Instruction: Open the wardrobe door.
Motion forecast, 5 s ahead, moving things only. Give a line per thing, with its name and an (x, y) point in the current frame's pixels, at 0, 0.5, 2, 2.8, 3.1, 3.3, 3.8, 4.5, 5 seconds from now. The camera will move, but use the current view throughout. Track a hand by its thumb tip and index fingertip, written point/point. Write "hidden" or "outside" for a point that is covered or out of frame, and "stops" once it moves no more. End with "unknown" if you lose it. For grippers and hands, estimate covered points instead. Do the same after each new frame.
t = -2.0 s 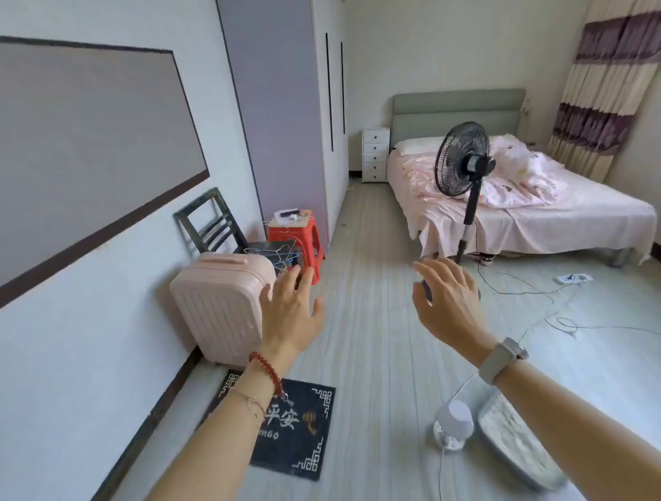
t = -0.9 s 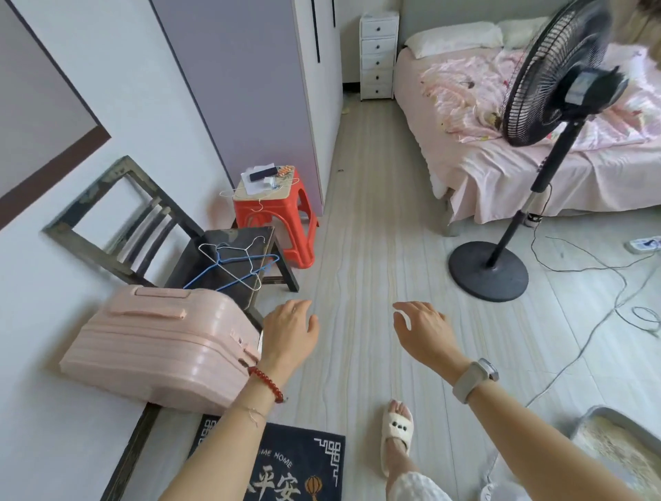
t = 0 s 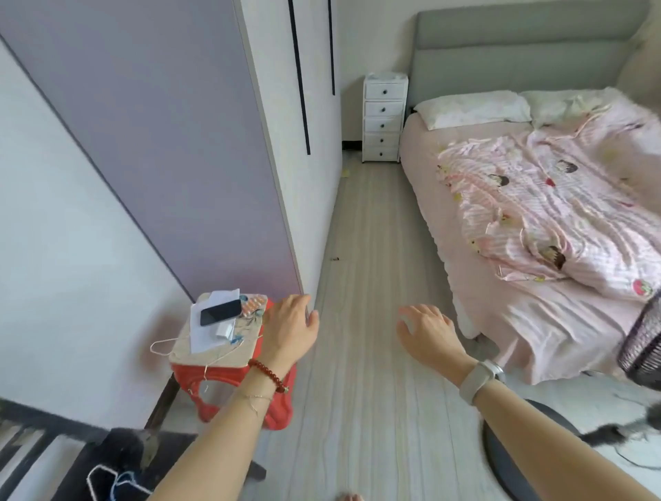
wardrobe door with long black handle: (285, 134) (285, 134) (285, 134) outside (240, 5) (280, 22) (344, 56) (356, 72) (360, 45)
left hand: (311, 309)/(306, 301) (367, 197)/(363, 192) (321, 40)/(314, 39) (295, 8)/(302, 15) (315, 10)/(322, 19) (343, 10)/(350, 18) (405, 16)/(402, 20) (421, 64)/(429, 42) (333, 73)/(321, 65)
right hand: (403, 319)/(401, 317) (419, 201)/(417, 205) (331, 60)/(324, 55) (298, 29)/(290, 7) (317, 38)/(309, 35) (346, 51)/(333, 55) (397, 66)/(386, 66) (389, 98)/(381, 89) (333, 74)/(322, 69)

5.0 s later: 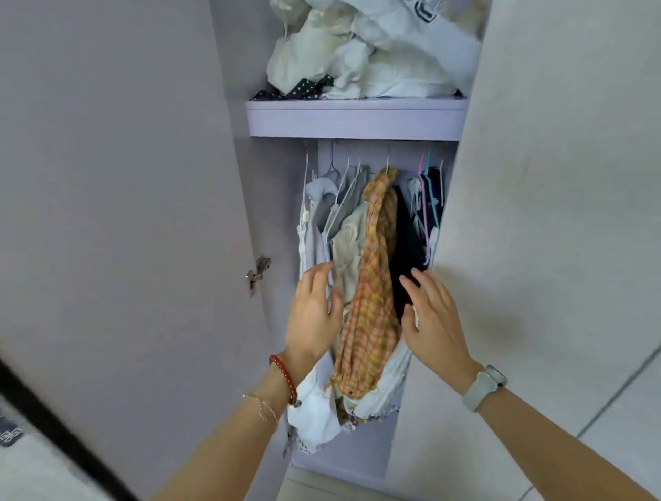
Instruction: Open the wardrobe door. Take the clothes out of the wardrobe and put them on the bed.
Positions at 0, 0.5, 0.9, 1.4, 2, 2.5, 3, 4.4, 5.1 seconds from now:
plain wardrobe door without handle: (553, 248) (578, 205) (578, 279) outside outside outside stops
blue denim jacket on hanger: hidden hidden hidden (588, 311) (588, 311) (588, 311) (588, 311) (579, 311) (628, 458)
left hand: (335, 286)/(331, 260) (468, 236)/(462, 206) (490, 318)/(497, 257) outside outside outside (552, 244)/(572, 228) (557, 235)/(566, 219) outside
right hand: (409, 305)/(403, 281) (470, 282)/(489, 243) (496, 339)/(526, 308) outside outside outside (625, 285)/(633, 267) (623, 245)/(626, 251) outside

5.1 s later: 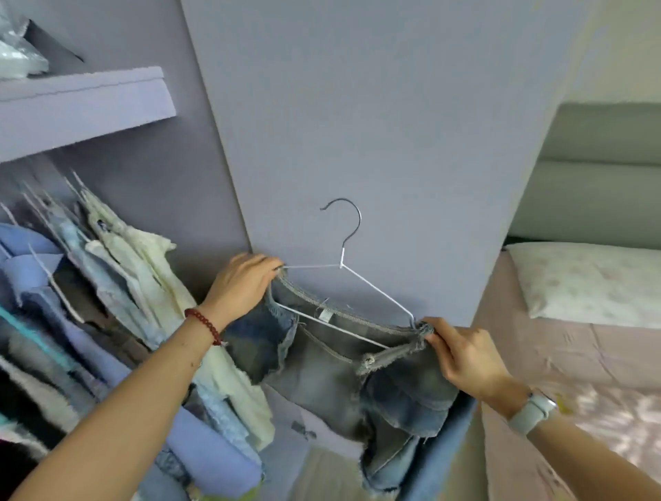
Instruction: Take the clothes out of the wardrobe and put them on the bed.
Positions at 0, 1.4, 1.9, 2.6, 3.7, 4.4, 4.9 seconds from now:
blue denim jacket on hanger: (336, 377) outside outside outside outside outside outside
left hand: (273, 269)/(279, 267) outside unknown

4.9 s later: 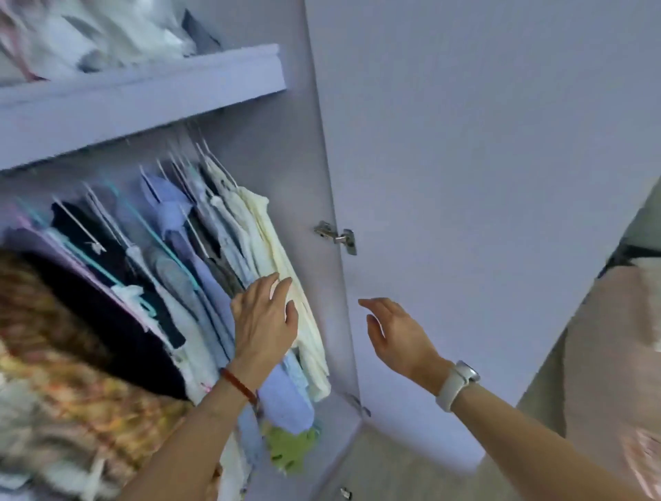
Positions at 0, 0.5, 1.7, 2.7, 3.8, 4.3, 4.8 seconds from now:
cream dress with black bows on hanger: (289, 284) (297, 298) (374, 374) outside outside outside outside
left hand: (286, 307)/(286, 285) (239, 220)/(238, 202) (327, 269)/(331, 259) outside outside outside (481, 423)/(484, 404)
right hand: (371, 316)/(361, 297) (251, 185)/(249, 192) (421, 308)/(423, 312) outside outside outside (562, 468)/(552, 439)

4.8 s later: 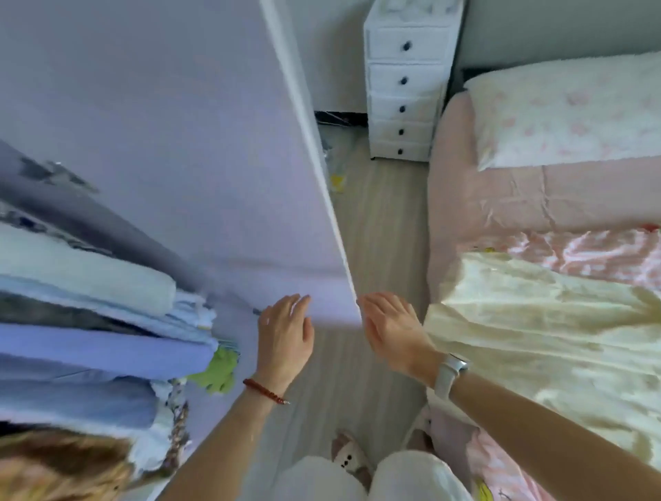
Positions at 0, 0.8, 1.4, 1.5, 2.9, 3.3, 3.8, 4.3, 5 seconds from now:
blue and cream crochet top on hanger: (88, 274) (88, 274) (82, 235) (86, 232) (401, 414) outside outside outside outside
left hand: (303, 323)/(306, 302) outside outside outside (420, 366)/(407, 372) outside outside outside outside
right hand: (371, 330)/(363, 309) outside outside outside outside outside outside outside outside

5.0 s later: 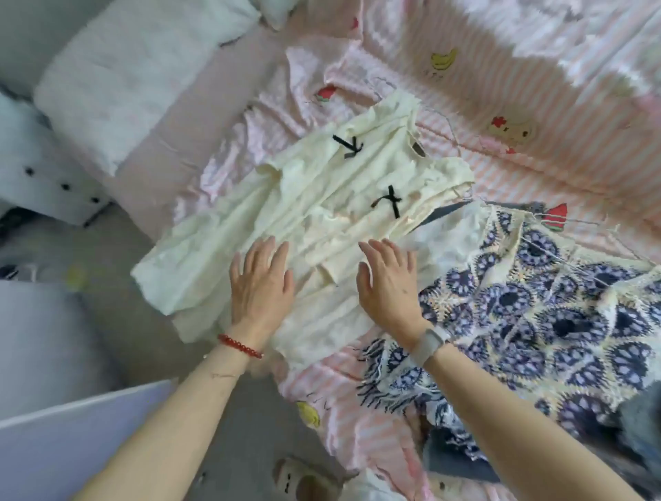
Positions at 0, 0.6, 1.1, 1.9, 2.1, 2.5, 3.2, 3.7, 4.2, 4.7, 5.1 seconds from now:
white long-sleeved shirt on hanger: outside outside outside outside outside outside (131, 403) (116, 221) (213, 165) (222, 154) (223, 131)
left hand: (287, 271)/(283, 243) outside unknown
right hand: (363, 265)/(363, 245) outside unknown

